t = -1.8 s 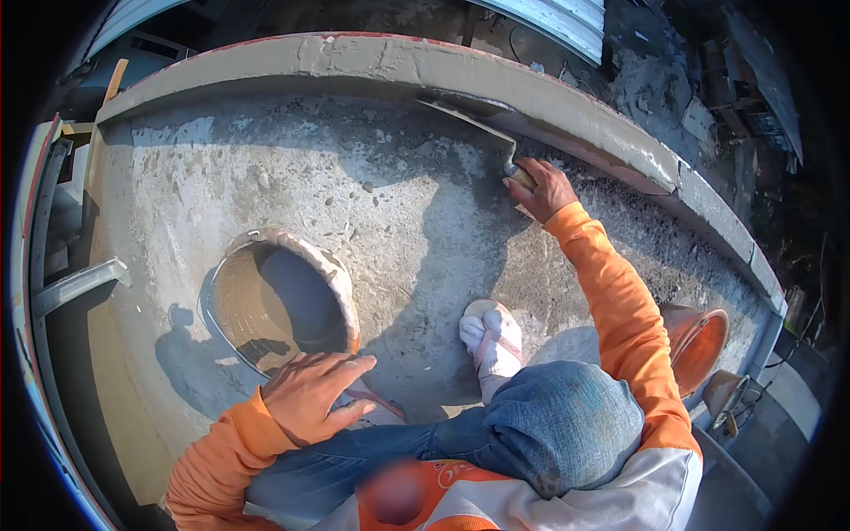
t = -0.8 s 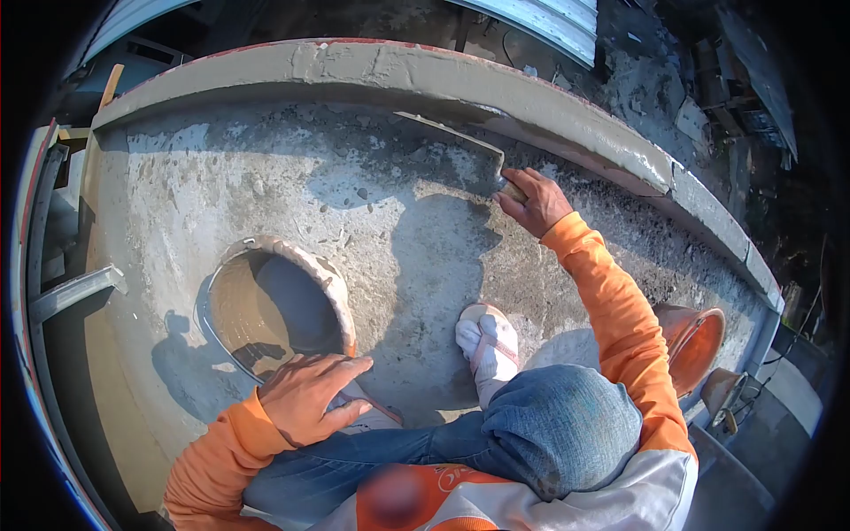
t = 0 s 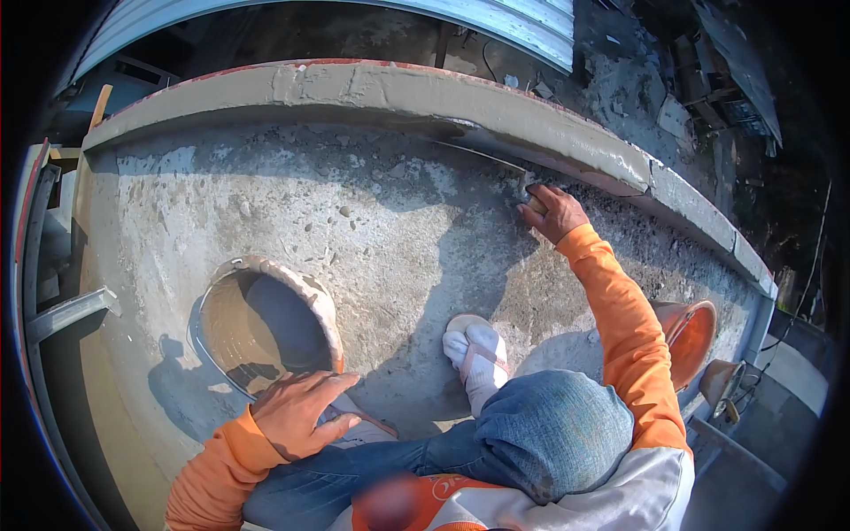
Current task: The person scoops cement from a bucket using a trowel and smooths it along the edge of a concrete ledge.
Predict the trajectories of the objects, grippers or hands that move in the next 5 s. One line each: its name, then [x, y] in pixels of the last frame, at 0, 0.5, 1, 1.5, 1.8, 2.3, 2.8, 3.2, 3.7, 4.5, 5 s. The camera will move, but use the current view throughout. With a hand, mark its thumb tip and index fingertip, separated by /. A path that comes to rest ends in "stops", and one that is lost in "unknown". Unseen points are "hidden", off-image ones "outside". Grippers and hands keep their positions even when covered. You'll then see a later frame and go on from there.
steel trowel with wooden handle: [502, 165] [510, 161] [444, 196] [286, 324] [340, 297] [514, 199] [545, 172] [541, 163] [539, 141] [535, 172] [531, 144]
left hand: [354, 422]/[353, 379] [351, 425]/[352, 382] [158, 348]/[166, 345] [186, 360]/[197, 338] [189, 349]/[207, 329] [149, 296]/[158, 289] [147, 235]/[152, 232] [144, 233]/[150, 228] [146, 231]/[154, 226] [164, 222]/[173, 217] [171, 220]/[179, 218]
right hand: [526, 209]/[534, 187] [537, 208]/[545, 187] [493, 271]/[497, 238] [309, 307]/[309, 296] [386, 304]/[371, 283] [530, 245]/[539, 220] [565, 227]/[572, 206] [551, 222]/[560, 201] [554, 206]/[562, 190] [554, 228]/[562, 211] [560, 195]/[566, 193]

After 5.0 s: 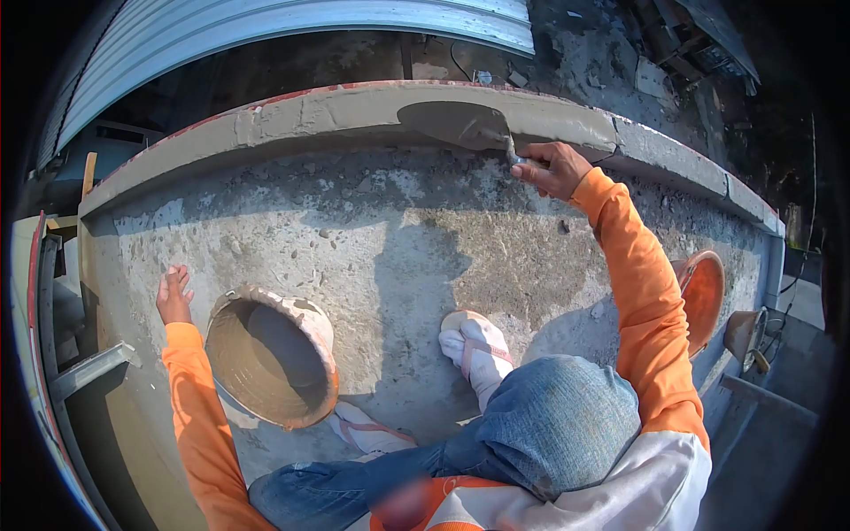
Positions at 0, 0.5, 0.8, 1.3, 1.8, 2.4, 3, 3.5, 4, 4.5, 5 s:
steel trowel with wooden handle: [475, 130] [487, 158] [464, 140] [345, 152] [605, 155] [480, 184] [300, 325] [343, 328] [491, 205] [549, 157] [539, 154]
left hand: [168, 268]/[176, 265] [174, 260]/[181, 257] [168, 269]/[176, 266] [175, 255]/[182, 251] [172, 262]/[179, 259] [190, 331]/[196, 330] [198, 366]/[216, 359] [189, 357]/[217, 350] [140, 318]/[149, 314] [138, 253]/[147, 247] [125, 271]/[133, 263]
right hand: [513, 172]/[525, 170] [516, 207]/[521, 185] [489, 186]/[498, 166] [350, 200]/[352, 208] [617, 182]/[596, 184] [517, 241]/[516, 213] [333, 309]/[325, 297] [388, 310]/[365, 298] [517, 235]/[520, 207] [571, 212]/[574, 188] [565, 209]/[567, 186]

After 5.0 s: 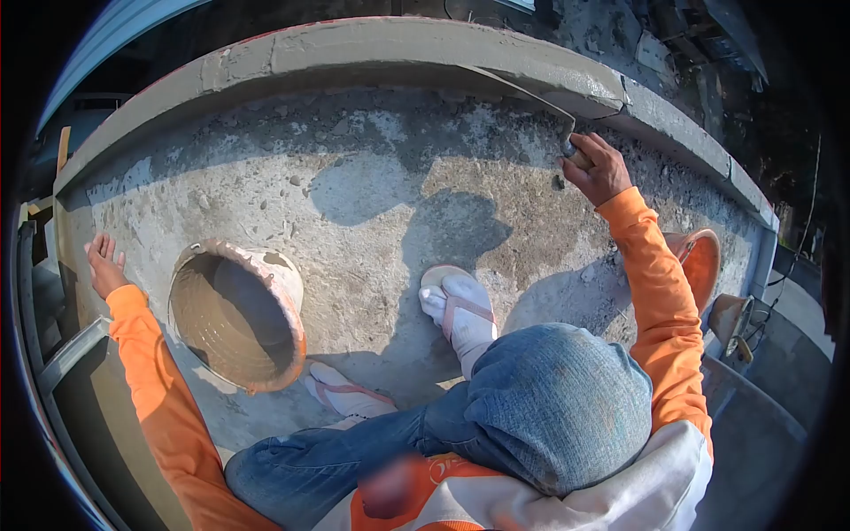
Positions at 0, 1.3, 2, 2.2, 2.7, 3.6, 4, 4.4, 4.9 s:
steel trowel with wooden handle: [539, 101] [601, 94] [287, 292] [285, 289] [391, 226] [561, 118] [619, 126] [622, 123] [605, 123]
left hand: [89, 244]/[98, 233] [158, 306]/[178, 308] [157, 325]/[175, 308] [158, 318]/[175, 305] [121, 294]/[140, 291] [111, 286]/[129, 280] [114, 288]/[131, 284] [111, 287]/[128, 282] [112, 281]/[128, 276]
right hand: [565, 163]/[568, 138] [605, 164]/[614, 146] [316, 262]/[315, 251] [348, 266]/[326, 256] [438, 232]/[435, 204] [583, 159]/[590, 149] [628, 166]/[640, 169] [633, 150]/[645, 149] [617, 155]/[630, 154]

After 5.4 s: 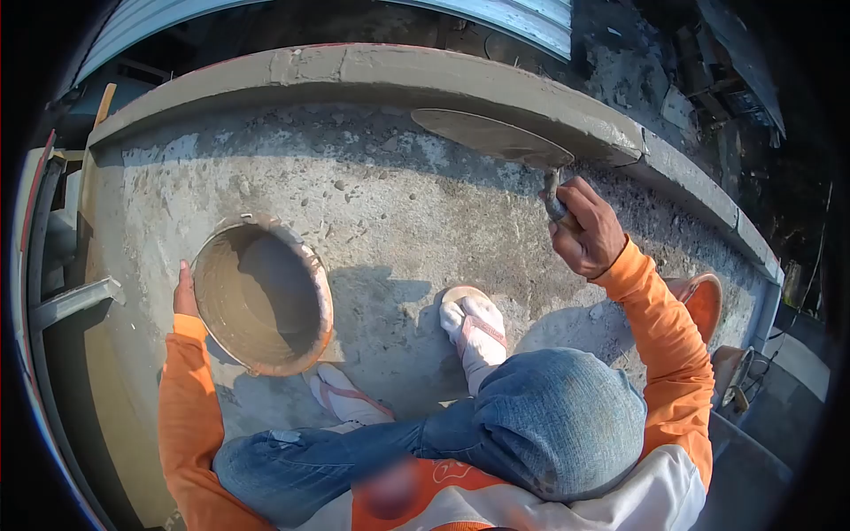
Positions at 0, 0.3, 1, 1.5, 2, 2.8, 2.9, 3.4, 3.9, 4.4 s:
steel trowel with wooden handle: [515, 145] [317, 262] [345, 277] [622, 194] [674, 188] [671, 197] [667, 192] [679, 187] [631, 183] [695, 163]
left hand: [182, 262]/[213, 263] [184, 255]/[203, 263] [184, 250]/[196, 259] [181, 250]/[199, 256] [180, 252]/[193, 259] stops
right hand: [564, 229]/[559, 202] [368, 241]/[358, 226] [400, 285]/[384, 259] [630, 229]/[641, 222] [683, 228]/[693, 223] [677, 235]/[686, 232] [675, 229]/[683, 225] [693, 224]/[700, 211] [642, 213]/[652, 207] [675, 211]/[679, 219]

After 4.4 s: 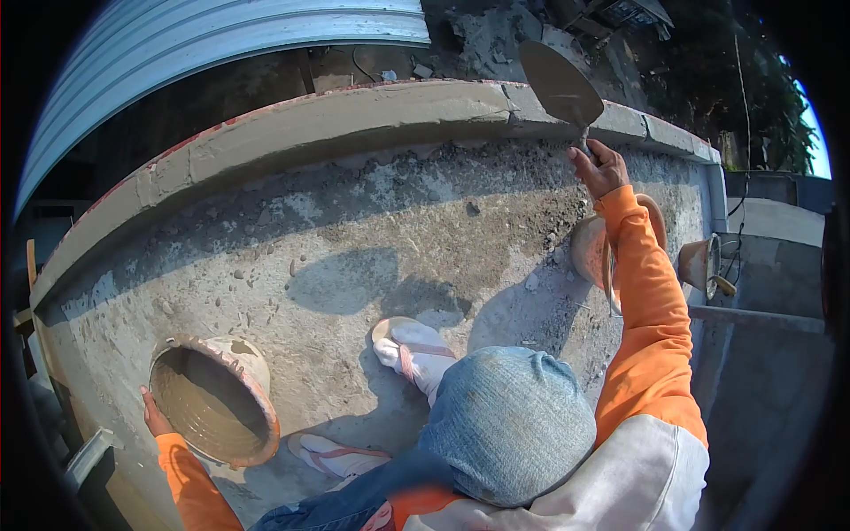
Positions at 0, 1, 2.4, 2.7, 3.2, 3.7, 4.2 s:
steel trowel with wooden handle: [568, 96] [546, 160] [274, 224] [211, 240] [193, 248] [194, 251] [217, 277]
left hand: [141, 388]/[153, 390] [142, 388]/[153, 390] [143, 387]/[156, 386] [143, 388]/[160, 392] [144, 389]/[165, 405] [144, 388]/[164, 401] [145, 389]/[164, 393]
right hand: [565, 155]/[574, 161] [557, 182]/[541, 199] [319, 271]/[317, 243] [255, 280]/[251, 253] [225, 285]/[225, 261] [230, 287]/[229, 262] [256, 315]/[252, 293]

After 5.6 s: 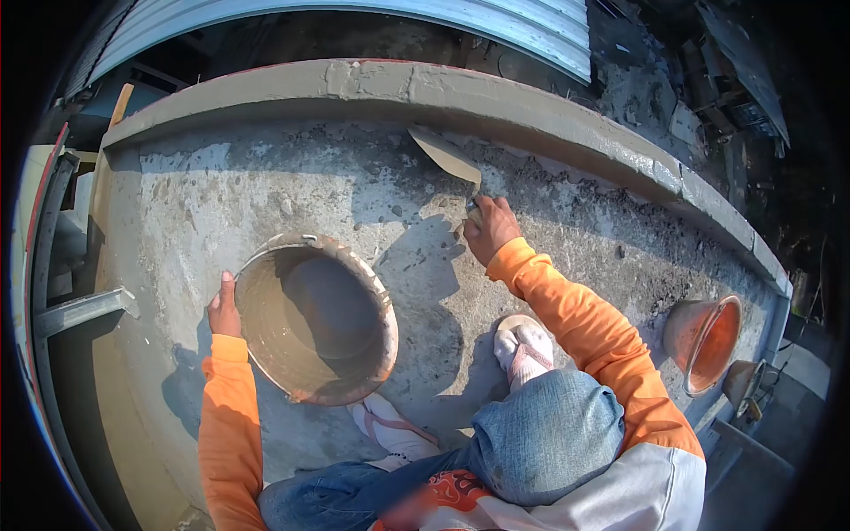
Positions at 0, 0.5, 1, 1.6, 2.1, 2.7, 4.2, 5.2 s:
steel trowel with wooden handle: [457, 165] [528, 190] [589, 216] [657, 250] [702, 220] [700, 211] [718, 207] [541, 193]
cement-coated bucket of wet mortar: [316, 320] [318, 320] [321, 320] [317, 322] [313, 321] [316, 321] [374, 284] [321, 327]
left hand: [224, 274]/[240, 289] [221, 275]/[235, 281] [222, 273]/[234, 280] [218, 271]/[226, 280] [216, 274]/[221, 280] [216, 276]/[221, 281] outside [245, 304]/[236, 311]
right hand: [473, 224]/[479, 200] [534, 252]/[542, 230] [586, 272]/[595, 255] [641, 299]/[659, 284] [701, 261]/[689, 254] [717, 242]/[699, 241] [723, 225]/[712, 241] [607, 287]/[598, 280]

